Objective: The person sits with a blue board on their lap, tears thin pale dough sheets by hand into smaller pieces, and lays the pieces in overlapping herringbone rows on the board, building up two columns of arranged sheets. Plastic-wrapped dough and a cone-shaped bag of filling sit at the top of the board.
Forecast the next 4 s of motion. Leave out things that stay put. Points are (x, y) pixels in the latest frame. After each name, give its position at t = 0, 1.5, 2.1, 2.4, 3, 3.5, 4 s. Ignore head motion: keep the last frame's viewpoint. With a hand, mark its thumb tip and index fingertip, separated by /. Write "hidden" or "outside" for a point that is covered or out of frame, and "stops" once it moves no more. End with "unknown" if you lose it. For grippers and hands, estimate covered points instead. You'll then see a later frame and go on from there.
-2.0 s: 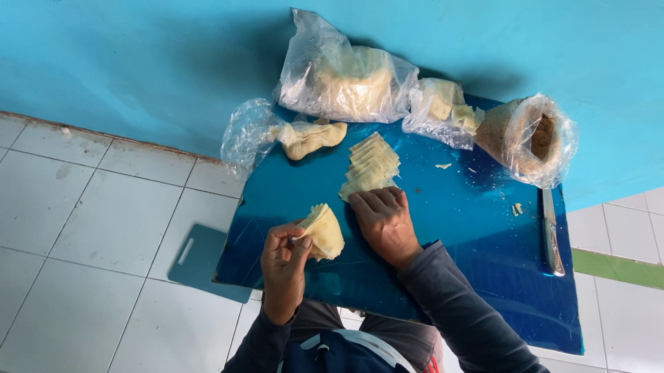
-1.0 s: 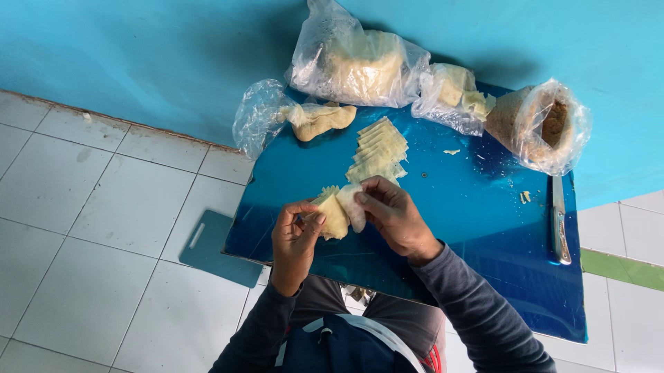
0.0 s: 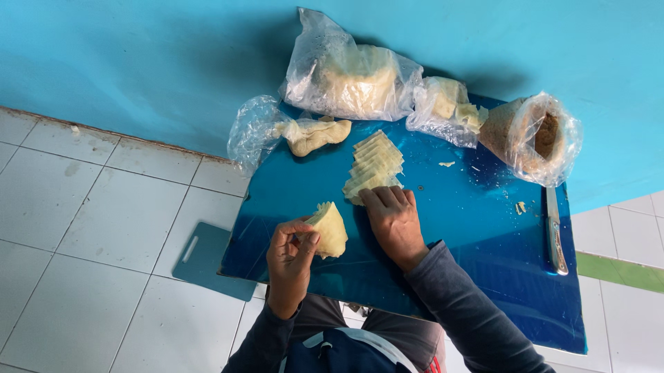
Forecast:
thin pale dough sheet: hidden hidden (329, 224) (346, 218) (373, 213) (350, 226) (342, 231)
left hand: (314, 238)/(309, 228) (317, 238)/(314, 219) (318, 237)/(312, 226) (316, 236)/(310, 227) (307, 239)/(299, 229) (321, 241)/(322, 230) (322, 244)/(324, 230)
right hand: (367, 205)/(361, 192) (328, 247)/(332, 226) (345, 233)/(339, 228) (363, 213)/(356, 208) (399, 193)/(392, 186) (375, 220)/(365, 216) (364, 224)/(354, 220)

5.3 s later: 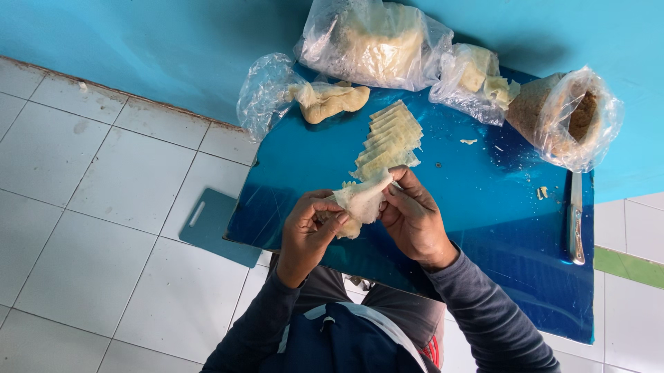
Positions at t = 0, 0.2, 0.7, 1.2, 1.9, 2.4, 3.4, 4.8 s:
stack of thin pale dough sheets: (348, 217) (346, 217) (349, 215) (339, 200) (338, 197) (337, 195) (340, 202) (292, 185)
thin pale dough sheet: (363, 198) (362, 198) (361, 195) (424, 150) (382, 169) (379, 171) (383, 169) hidden
thin pale dough sheet: hidden hidden hidden hidden hidden hidden (364, 192) (377, 183)
left hand: (344, 219)/(339, 207) (343, 221)/(338, 209) (345, 217)/(339, 204) (329, 207)/(325, 197) (326, 206)/(326, 195) (325, 204)/(325, 193) (324, 201)/(327, 188) (265, 201)/(261, 188)
right hand: (391, 186)/(384, 179) (391, 188)/(384, 180) (394, 184)/(384, 176) (451, 143)/(447, 135) (382, 193)/(375, 173) (372, 198)/(367, 181) (377, 191)/(369, 185) (321, 254)/(305, 239)

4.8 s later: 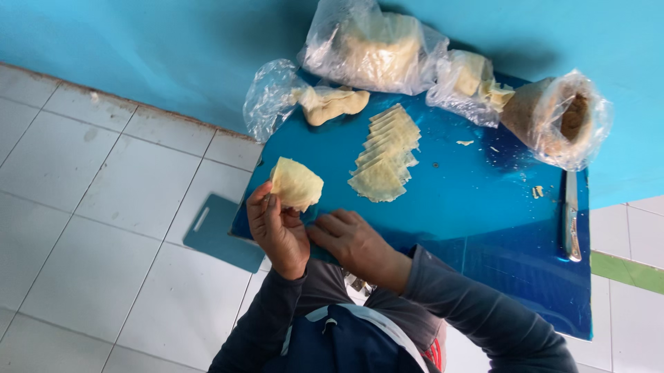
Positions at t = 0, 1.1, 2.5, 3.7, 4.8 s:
stack of thin pale dough sheets: (296, 184) (340, 194) (347, 206) (332, 198) (340, 208)
left hand: (270, 199)/(267, 187) (330, 207)/(329, 185) (330, 211)/(325, 194) (322, 207)/(313, 191) (337, 212)/(331, 188)
right hand: (323, 250)/(309, 235) (352, 225)/(352, 200) (401, 176)/(394, 168) (373, 209)/(366, 187) (370, 198)/(363, 195)

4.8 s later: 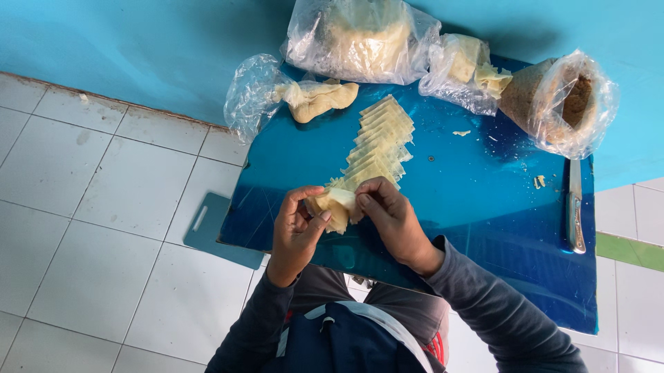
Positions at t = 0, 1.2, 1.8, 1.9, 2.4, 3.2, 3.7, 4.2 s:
thin pale dough sheet: (345, 200) (385, 162) (361, 182) (361, 183) (358, 184) (358, 184) hidden hidden
thin pale dough sheet: hidden hidden hidden hidden hidden (333, 206) (368, 191) (356, 193)
left hand: (327, 215)/(320, 190) (305, 211)/(296, 195) (307, 211)/(298, 195) (307, 211)/(298, 195) (320, 212)/(311, 193) (332, 213)/(323, 190) (324, 212)/(315, 193) (310, 211)/(298, 195)
right hand: (361, 199)/(354, 195) (402, 163)/(400, 158) (365, 214)/(357, 191) (364, 214)/(357, 191) (361, 208)/(363, 190) (348, 219)/(349, 202) (390, 184)/(384, 179) (378, 199)/(370, 183)

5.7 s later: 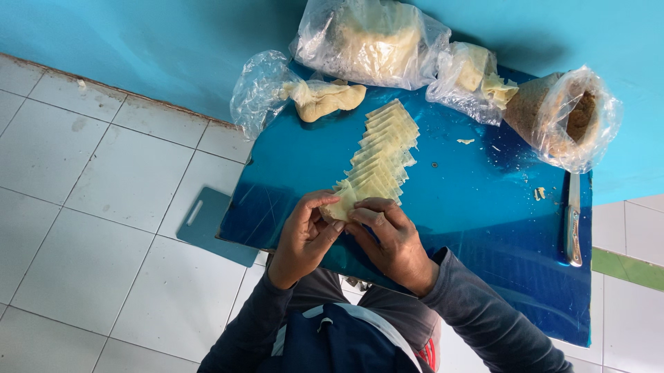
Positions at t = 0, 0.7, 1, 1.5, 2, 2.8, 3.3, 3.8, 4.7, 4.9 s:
stack of thin pale dough sheets: (340, 205) (343, 222) (342, 217) (323, 208) (322, 207) (332, 204) (334, 202) (336, 206) (340, 218) (338, 218)
thin pale dough sheet: hidden (346, 214) (366, 203) (390, 183) (364, 204) (366, 209) hidden hidden hidden hidden
left hand: (341, 226)/(337, 197) (342, 224)/(338, 202) (333, 221)/(327, 201) (315, 215)/(302, 198) (314, 214)/(302, 197) (324, 221)/(318, 194) (336, 223)/(327, 193) (340, 225)/(330, 202) stops
right hand: (347, 232)/(353, 213) (356, 226)/(358, 215) (384, 200)/(379, 194) (401, 184)/(399, 176) (359, 234)/(353, 210) (347, 233)/(358, 207) (345, 227)/(351, 214) (345, 228)/(348, 217) (372, 205)/(367, 200) (364, 212)/(358, 203)

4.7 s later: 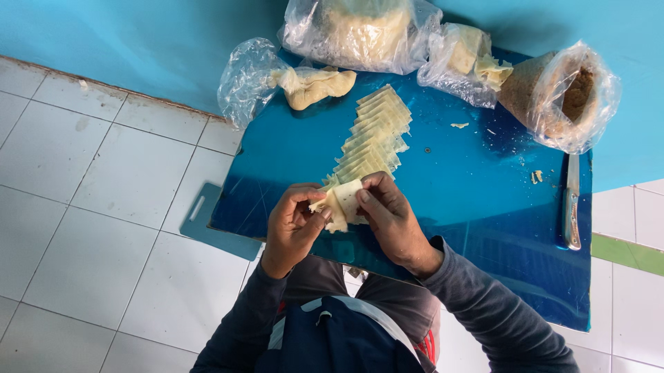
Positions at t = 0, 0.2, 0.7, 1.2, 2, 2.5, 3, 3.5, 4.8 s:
stack of thin pale dough sheets: (331, 207) (329, 207) (324, 194) (307, 191) (308, 188) (322, 189) (338, 195) (342, 207) (328, 198)
thin pale dough sheet: (349, 198) (345, 193) (388, 163) (345, 185) (345, 175) (345, 167) stops
thin pale dough sheet: hidden hidden hidden hidden hidden hidden hidden (345, 199) (398, 175)
left hand: (328, 213)/(322, 195) (327, 216)/(319, 196) (308, 203)/(296, 184) (302, 199)/(287, 183) (303, 199)/(288, 182) (321, 202)/(309, 179) (340, 211)/(330, 185) (338, 207)/(330, 187) (322, 201)/(318, 193)
right hand: (363, 193)/(358, 189) (356, 201)/(349, 193) (410, 159)/(401, 154) (368, 205)/(363, 186) (347, 226)/(336, 202) (352, 205)/(358, 186) (350, 211)/(351, 199) (353, 221)/(353, 203) (414, 171)/(406, 163)

